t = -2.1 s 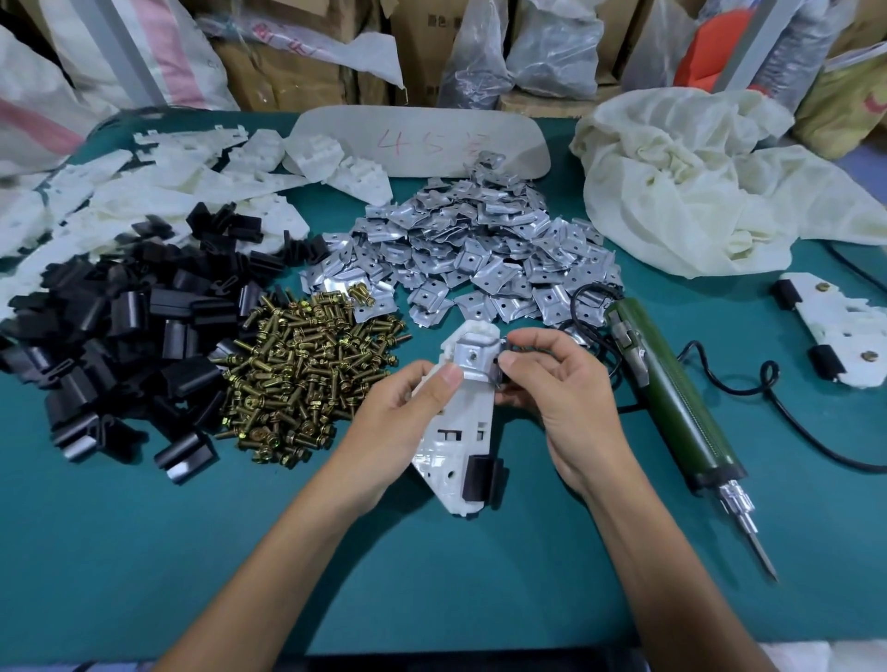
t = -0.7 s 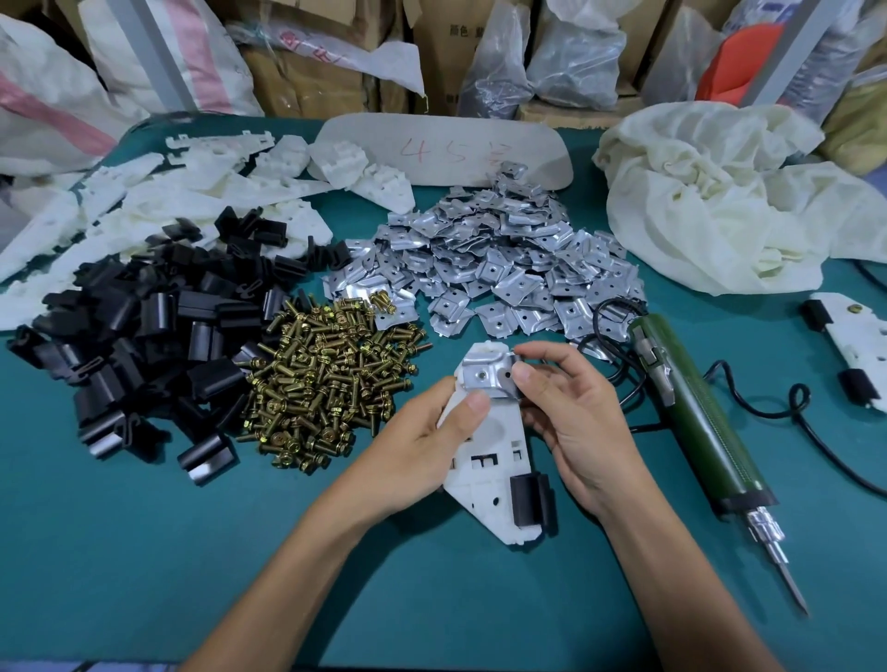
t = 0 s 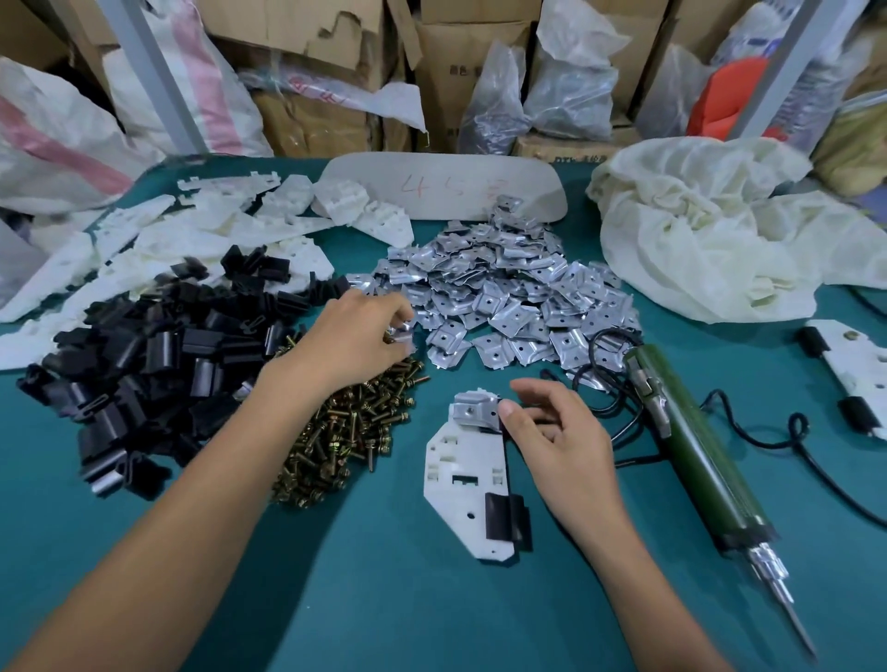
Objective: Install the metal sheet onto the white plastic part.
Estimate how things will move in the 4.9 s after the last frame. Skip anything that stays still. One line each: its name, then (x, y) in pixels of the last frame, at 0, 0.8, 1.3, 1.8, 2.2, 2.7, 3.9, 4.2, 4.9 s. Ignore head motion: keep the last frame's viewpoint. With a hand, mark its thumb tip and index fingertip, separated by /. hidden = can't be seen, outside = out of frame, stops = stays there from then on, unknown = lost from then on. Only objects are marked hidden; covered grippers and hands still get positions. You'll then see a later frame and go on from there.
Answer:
white plastic plate with black clips: (470, 478) (469, 477) (468, 477) (469, 478) (468, 477) (468, 477) (480, 465) (479, 469) (483, 362)
small silver metal sheet: (475, 412) (474, 412) (473, 411) (475, 411) (474, 409) (479, 413) (466, 414) (460, 419) (494, 303)
small silver metal sheet: (399, 330) (450, 365) (455, 366) (456, 383) hidden hidden (484, 516) (485, 524) (499, 418)
left hand: (414, 344)/(410, 319) (430, 312)/(416, 317) (458, 381)/(463, 335) (449, 402)/(452, 375) (455, 371)/(407, 419) (463, 365)/(404, 394) (496, 538)/(467, 490) (498, 556)/(474, 494) (475, 434)/(461, 377)
right hand: (503, 405)/(511, 387) (507, 406)/(514, 388) (508, 406)/(514, 391) (510, 405)/(514, 390) (511, 405)/(512, 390) (521, 408)/(523, 391) (517, 507)/(515, 494) (510, 513)/(512, 509) (515, 415)/(530, 394)

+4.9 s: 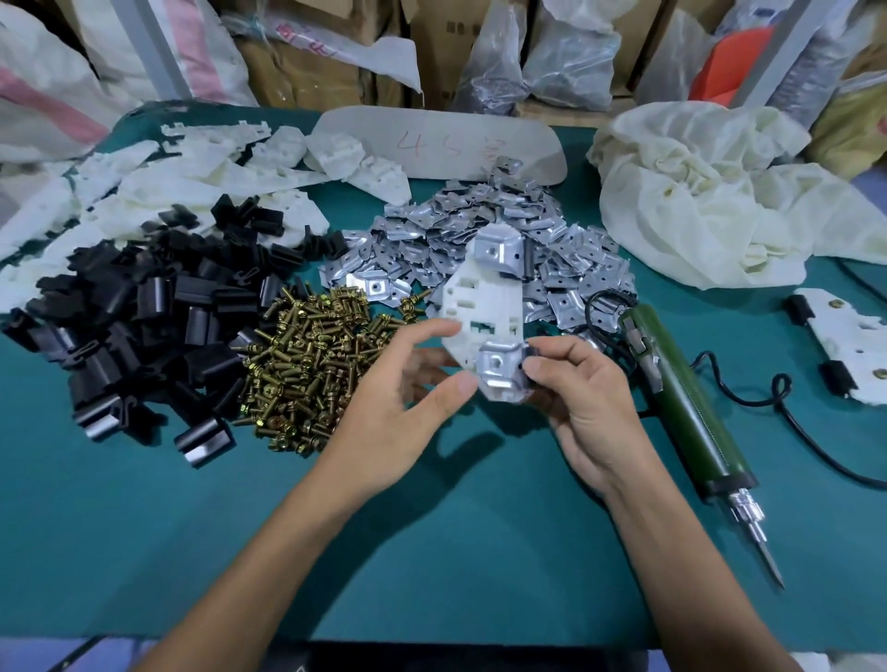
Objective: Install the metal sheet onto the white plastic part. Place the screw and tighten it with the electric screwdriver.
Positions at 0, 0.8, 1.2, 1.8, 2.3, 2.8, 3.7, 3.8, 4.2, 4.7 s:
white plastic plate with black clips: (485, 313) (470, 327) (468, 330) (466, 332) (463, 337) (481, 336) (474, 445) (464, 446) stops
small silver metal sheet: (499, 254) (478, 272) (477, 275) (475, 276) (466, 281) (466, 277) hidden hidden hidden hidden
small silver metal sheet: (502, 364) (488, 376) (484, 377) (476, 383) (477, 382) (518, 379) hidden hidden hidden hidden
left hand: (477, 380)/(464, 327) (484, 402)/(445, 347) (472, 399)/(441, 348) (464, 398)/(440, 349) (430, 353)/(424, 309) (428, 373)/(434, 318) (461, 405)/(466, 385) (443, 379)/(451, 371) (326, 308)/(331, 328) (312, 293)/(294, 346)
right hand: (515, 366)/(530, 347) (513, 380)/(513, 365) (509, 380)/(512, 365) (508, 383)/(509, 366) (510, 377)/(509, 362) (542, 369)/(530, 352) (581, 337)/(544, 331) (556, 344)/(535, 334) (401, 304)/(394, 300) (389, 322)/(411, 321)

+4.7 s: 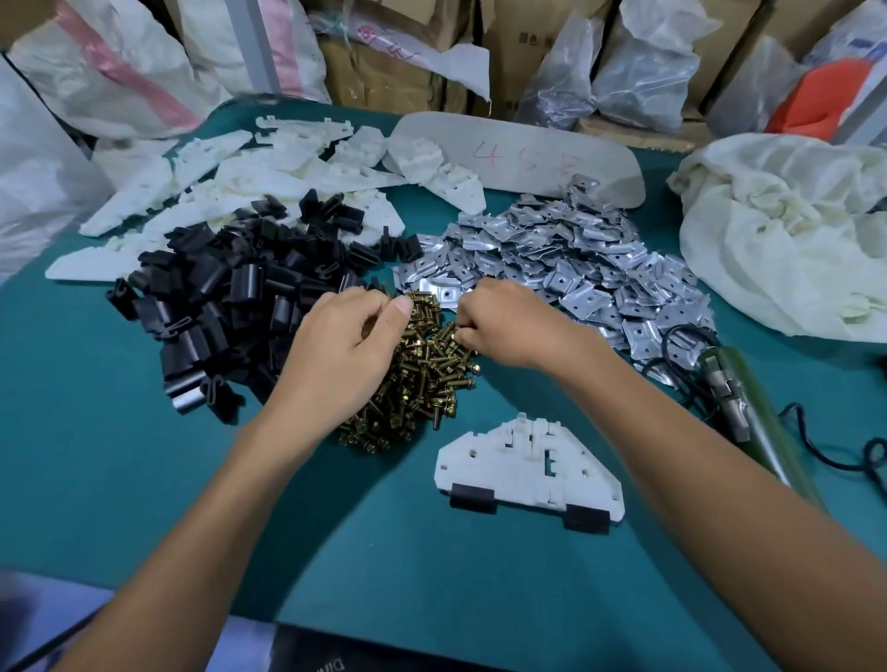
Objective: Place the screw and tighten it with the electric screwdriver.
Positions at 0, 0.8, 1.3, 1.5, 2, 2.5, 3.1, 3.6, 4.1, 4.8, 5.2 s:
white plastic plate with black clips: (528, 468) (528, 468) (528, 468) (528, 468) (528, 468) (533, 467) (534, 468) (534, 468) (545, 466) (554, 446) (554, 447)
brass screw: hidden (497, 332) (594, 456) (599, 460) (592, 469) (591, 469) (589, 469) (591, 472) (592, 472) (605, 444) (605, 447)
green electric screwdriver: (758, 432) (758, 432) (758, 432) (758, 432) (758, 432) (758, 432) (758, 432) (758, 432) (764, 458) outside (886, 322)
left hand: (403, 298)/(377, 346) (489, 337)/(490, 347) (463, 436)/(465, 439) (466, 434)/(470, 436) (471, 447)/(484, 444) (477, 460)/(502, 428) (482, 456)/(498, 399) (479, 458)/(504, 396) (552, 499)/(511, 460) (583, 497)/(560, 399) (586, 498)/(557, 398)
right hand: (460, 332)/(480, 333) (495, 348)/(489, 332) (593, 444)/(592, 431) (603, 465)/(602, 447) (597, 470)/(595, 460) (588, 485)/(581, 459) (584, 476)/(589, 465) (617, 467)/(622, 464) (747, 452)/(769, 440) outside/(842, 394) (845, 285)/(783, 317)

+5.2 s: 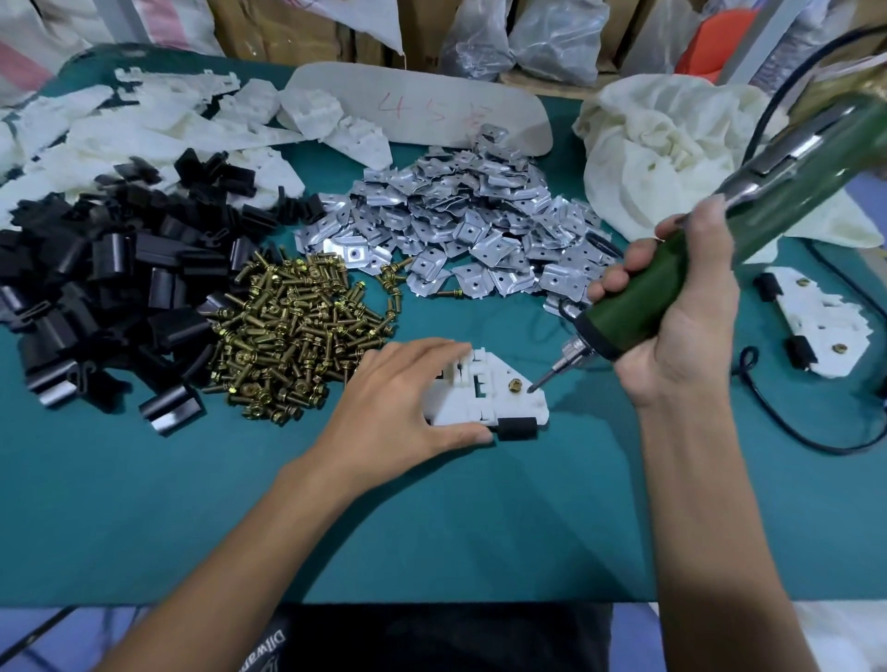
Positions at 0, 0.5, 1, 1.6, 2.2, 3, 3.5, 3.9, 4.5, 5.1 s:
white plastic plate with black clips: (468, 392) (467, 393) (468, 393) (468, 393) (467, 392) (467, 391) (466, 390) (467, 390) (458, 425) (482, 392)
brass screw: hidden hidden hidden hidden hidden hidden hidden hidden (408, 434) (527, 424)
green electric screwdriver: (728, 229) (697, 201) (683, 193) (648, 177) (654, 183) (642, 179) (650, 178) (648, 179) (755, 203) (787, 210)
left hand: (493, 433)/(468, 344) (491, 430)/(466, 346) (490, 430)/(467, 346) (491, 429)/(467, 346) (489, 429)/(468, 346) (490, 428)/(466, 344) (487, 428)/(462, 342) (491, 430)/(463, 342) (497, 401)/(472, 348) (480, 410)/(482, 315)
right hand: (692, 196)/(648, 236) (594, 202)/(596, 231) (562, 223)/(571, 243) (527, 223)/(549, 257) (541, 223)/(558, 265) (528, 210)/(543, 244) (542, 217)/(556, 256) (537, 209)/(554, 244) (641, 194)/(648, 235) (658, 197)/(662, 243)

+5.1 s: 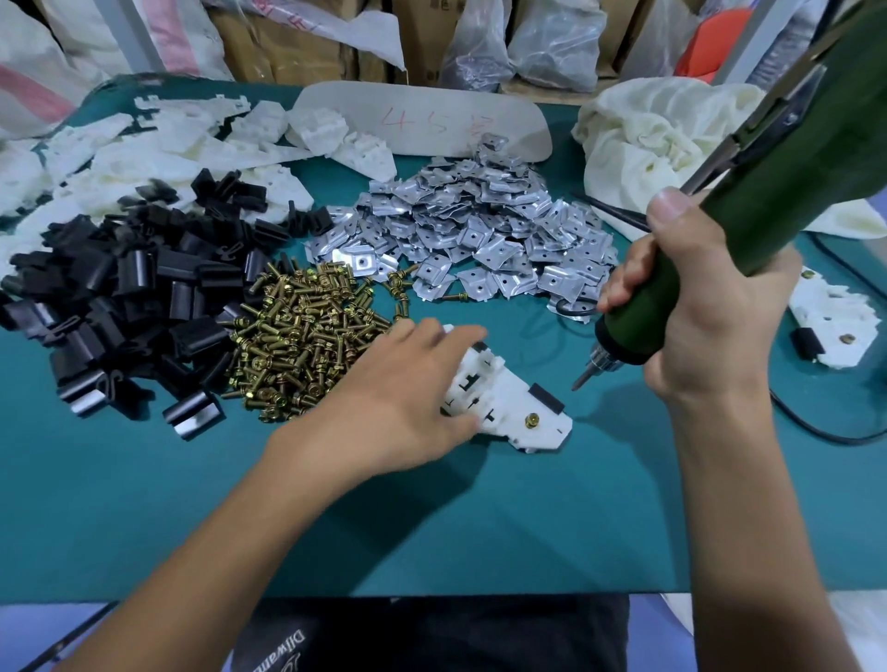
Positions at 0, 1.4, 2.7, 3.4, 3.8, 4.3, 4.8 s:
brass screw: (532, 420) (531, 380) stops
green electric screwdriver: (762, 201) (673, 180) (670, 184) (673, 184) (677, 185) (674, 183) (683, 243)
left hand: (486, 407)/(485, 316) (510, 437)/(472, 353) (511, 435)/(471, 350) (511, 435)/(469, 353) (512, 436)/(468, 353) (511, 430)/(466, 351) (510, 426)/(466, 348)
right hand: (645, 194)/(651, 238) (561, 208)/(576, 238) (563, 206)/(577, 239) (563, 209)/(577, 241) (572, 208)/(582, 240) (570, 206)/(583, 235) (628, 233)/(631, 250)

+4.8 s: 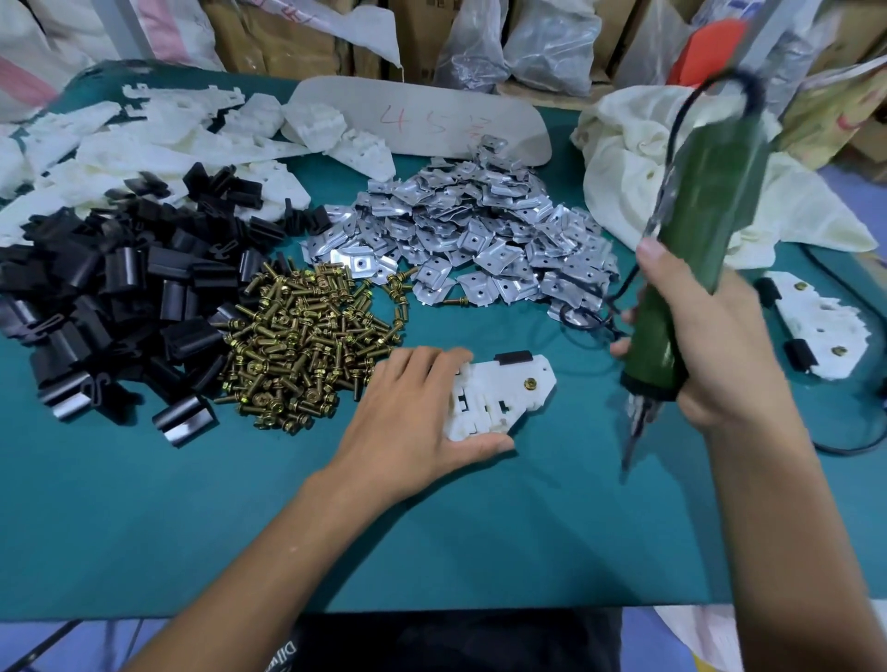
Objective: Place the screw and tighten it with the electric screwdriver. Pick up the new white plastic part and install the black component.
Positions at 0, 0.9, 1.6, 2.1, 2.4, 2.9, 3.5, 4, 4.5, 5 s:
white plastic plate with black clips: (478, 398) (471, 374) (731, 305) (814, 311) (815, 301) (814, 290) stops
brass screw: (529, 384) (522, 351) (700, 355) (818, 338) hidden hidden hidden hidden hidden hidden
brass screw: hidden hidden (748, 232) (790, 267) (795, 272) hidden hidden hidden hidden (797, 254)
green electric screwdriver: (696, 256) (651, 375) stops
bare white plastic plate: hidden hidden hidden hidden hidden hidden (224, 133) (224, 133) (195, 105) (412, 135)
left hand: (514, 436)/(468, 355) (504, 419)/(456, 336) (506, 434)/(475, 342) (506, 423)/(479, 349) (503, 420)/(477, 355) (498, 412)/(476, 347) (349, 196)/(352, 210) (255, 166)/(224, 131) (218, 118)/(202, 110) (345, 188)/(378, 223)
right hand: (638, 244)/(639, 261) (550, 384)/(538, 371) (714, 307)/(724, 281) (821, 290)/(844, 272) (782, 309)/(840, 294) (805, 260)/(838, 239) (460, 340)/(450, 317) (454, 349)/(442, 329) (461, 344)/(449, 333) (464, 332)/(455, 324)

